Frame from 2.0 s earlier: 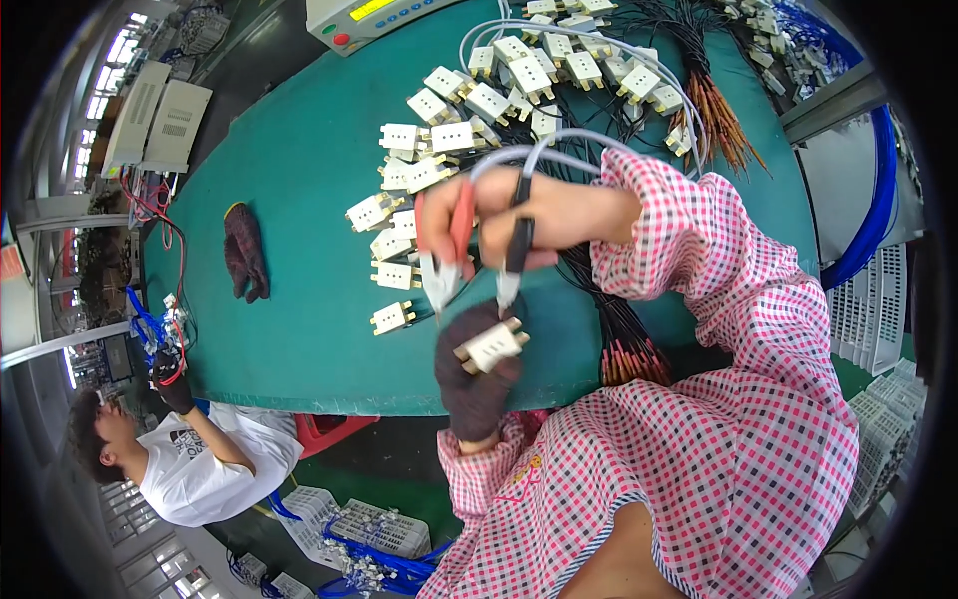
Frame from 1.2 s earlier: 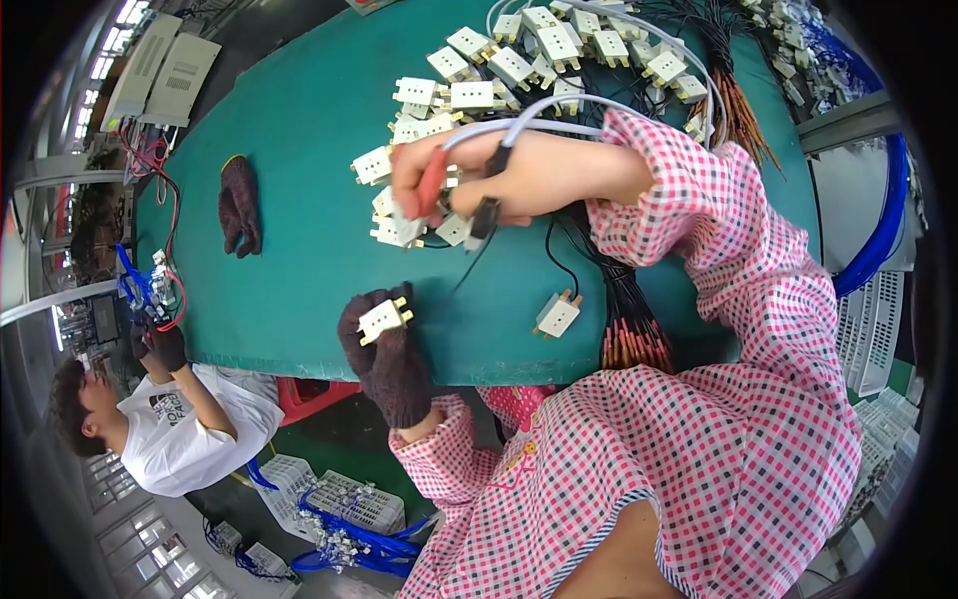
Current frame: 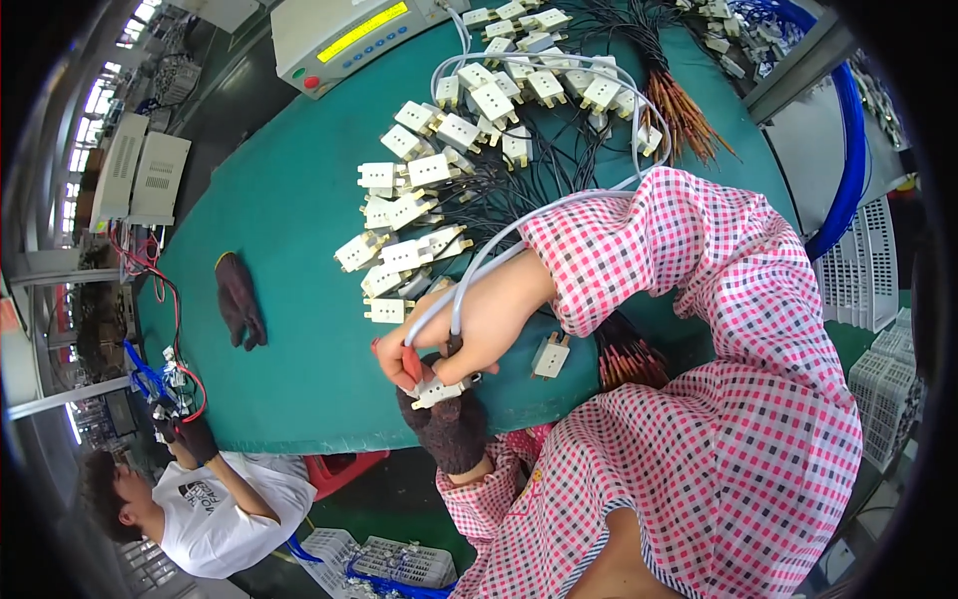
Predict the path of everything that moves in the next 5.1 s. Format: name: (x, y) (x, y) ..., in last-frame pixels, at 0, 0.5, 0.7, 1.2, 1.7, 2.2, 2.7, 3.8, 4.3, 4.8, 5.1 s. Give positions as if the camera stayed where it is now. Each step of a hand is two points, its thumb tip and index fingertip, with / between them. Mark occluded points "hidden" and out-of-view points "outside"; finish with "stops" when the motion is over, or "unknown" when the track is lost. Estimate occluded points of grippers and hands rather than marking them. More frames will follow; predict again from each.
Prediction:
red and black test clips with grey leads: (434, 361) (418, 342) (422, 211) (428, 202) (421, 199) (429, 250) (441, 290) (445, 305) (444, 303) (440, 281) (448, 298)
white thermostat with black lead: (439, 391) (425, 409) (544, 433) (499, 412) stops
white thermostat with black lead: (438, 296) (438, 296) (438, 296) (444, 293) (426, 321) (422, 313) (439, 337) (441, 335) (440, 337) (468, 380) (545, 403)
left hand: (445, 374)/(420, 353) (382, 435)/(425, 372) (541, 401)/(552, 399) (454, 311)/(422, 292) (423, 338)/(392, 316) (420, 330)/(402, 294) (434, 339)/(415, 304) (443, 326)/(418, 307) (444, 335)/(432, 318) (473, 368)/(467, 353) (480, 444)/(495, 421)
right hand: (450, 384)/(421, 383) (432, 361)/(400, 363) (425, 235)/(386, 221) (431, 208)/(385, 182) (422, 205)/(383, 183) (429, 266)/(393, 259) (456, 304)/(423, 309) (449, 321)/(427, 319) (441, 324)/(433, 322) (444, 303)/(414, 302) (454, 313)/(449, 304)

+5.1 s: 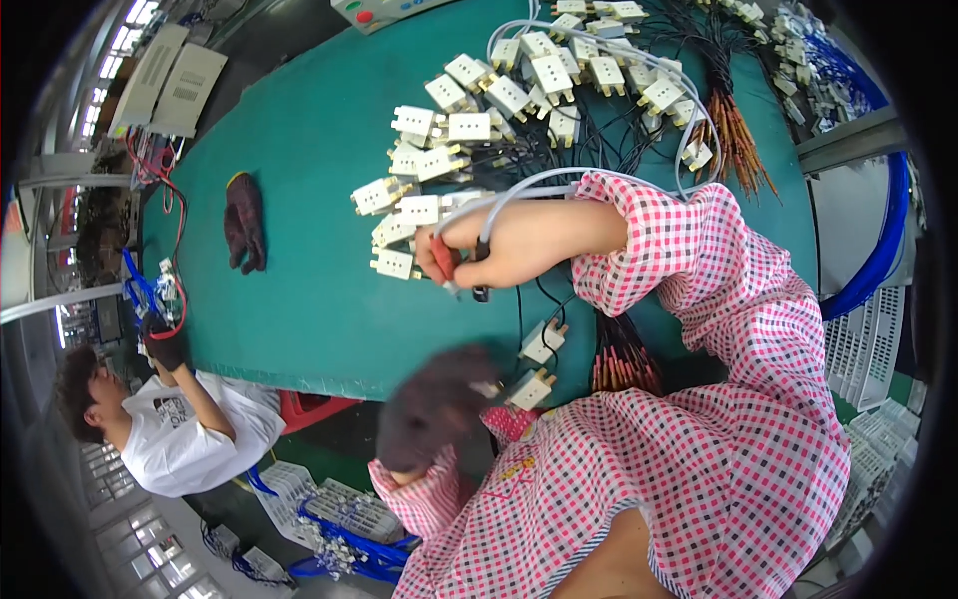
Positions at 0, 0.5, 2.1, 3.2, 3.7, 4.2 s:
red and black test clips with grey leads: (460, 264) (451, 231) (449, 269) (478, 125) (461, 153) (459, 210)
white thermostat with black lead: (394, 264) (392, 285) (424, 315) (478, 361) stops
white thermostat with black lead: (394, 228) (394, 228) (394, 228) (394, 228) (395, 267) (402, 268)
left hand: (461, 419)/(481, 398) (391, 294)/(380, 273) (414, 320)/(399, 280) (421, 270)/(365, 234) (397, 286)/(364, 264) (395, 282)/(375, 261)
right hand: (463, 280)/(460, 270) (449, 248)/(435, 241) (448, 305)/(416, 286) (469, 110)/(459, 113) (454, 161)/(432, 151) (449, 213)/(429, 212)

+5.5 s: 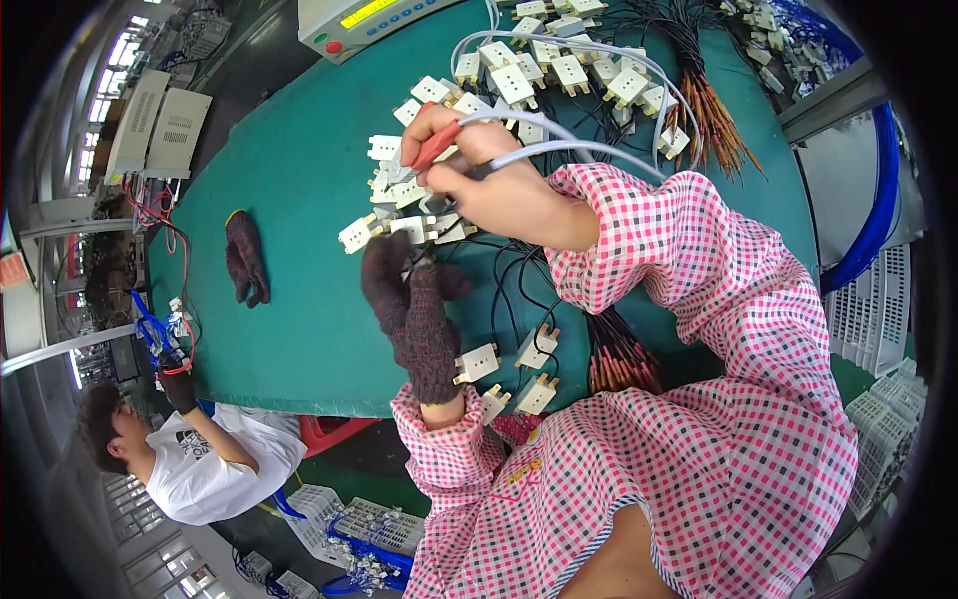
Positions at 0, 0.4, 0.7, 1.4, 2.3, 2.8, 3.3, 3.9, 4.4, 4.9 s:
red and black test clips with grey leads: (439, 165) (421, 172) (408, 178) (428, 233) (437, 253) (438, 255) (446, 154) (443, 150) (443, 159) (441, 244)
white thermostat with black lead: (409, 229) (409, 229) (409, 229) (402, 278) (423, 299) (423, 302) (587, 407) (520, 390) stops
white thermostat with black lead: hidden hidden hidden hidden hidden hidden (450, 227) (450, 227) (429, 277) (428, 290)
left hand: (421, 269)/(378, 243) (458, 279)/(401, 246) (431, 278)/(385, 244) (394, 293)/(375, 256) (392, 296)/(405, 271) (386, 303)/(400, 268) (515, 397)/(543, 406) (462, 253)/(432, 219) (445, 287)/(412, 256) (410, 303)/(397, 269)
right hand: (426, 174)/(416, 166) (428, 205)/(411, 193) (436, 217)/(409, 198) (432, 229)/(413, 227) (443, 264)/(423, 270) (441, 270)/(419, 277) (448, 163)/(412, 158) (440, 135)/(419, 139) (435, 155)/(414, 156) (452, 250)/(423, 262)

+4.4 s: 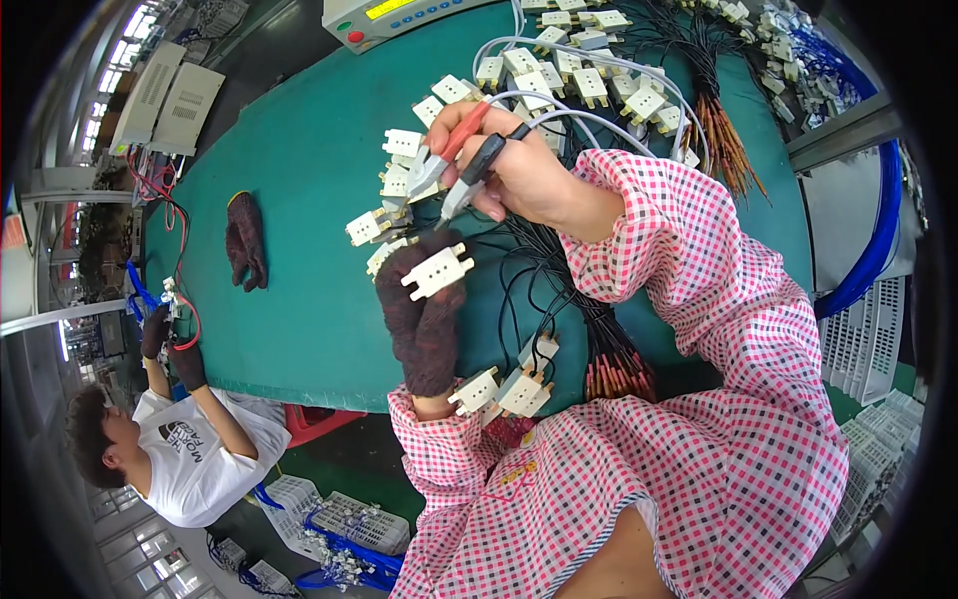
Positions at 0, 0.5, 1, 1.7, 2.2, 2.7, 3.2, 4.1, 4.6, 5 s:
red and black test clips with grey leads: (463, 156) (454, 240) (458, 241) (459, 227) (465, 161) (468, 158) (458, 170) (435, 263) (439, 263) (430, 265)
white thermostat with black lead: (386, 258) (386, 258) (386, 258) (386, 258) (386, 258) (402, 263) (404, 261) (416, 305) stops
white thermostat with black lead: (437, 273) (432, 287) (435, 285) (435, 316) (437, 352) stops
left hand: (451, 284)/(420, 250) (413, 298)/(399, 264) (410, 301)/(399, 253) (394, 324)/(409, 266) (451, 329)/(454, 310) (401, 287)/(375, 267) (403, 282)/(369, 257) (399, 310)/(390, 276) (400, 311)/(388, 277) (410, 313)/(399, 288)
right hand: (455, 151)/(433, 150) (464, 247)/(434, 257) (446, 244)/(436, 255) (453, 222)/(430, 224) (458, 154)/(433, 152) (458, 152)/(432, 150) (450, 165)/(425, 163) (452, 277)/(413, 277) (443, 276)/(414, 276) (438, 285)/(416, 285)

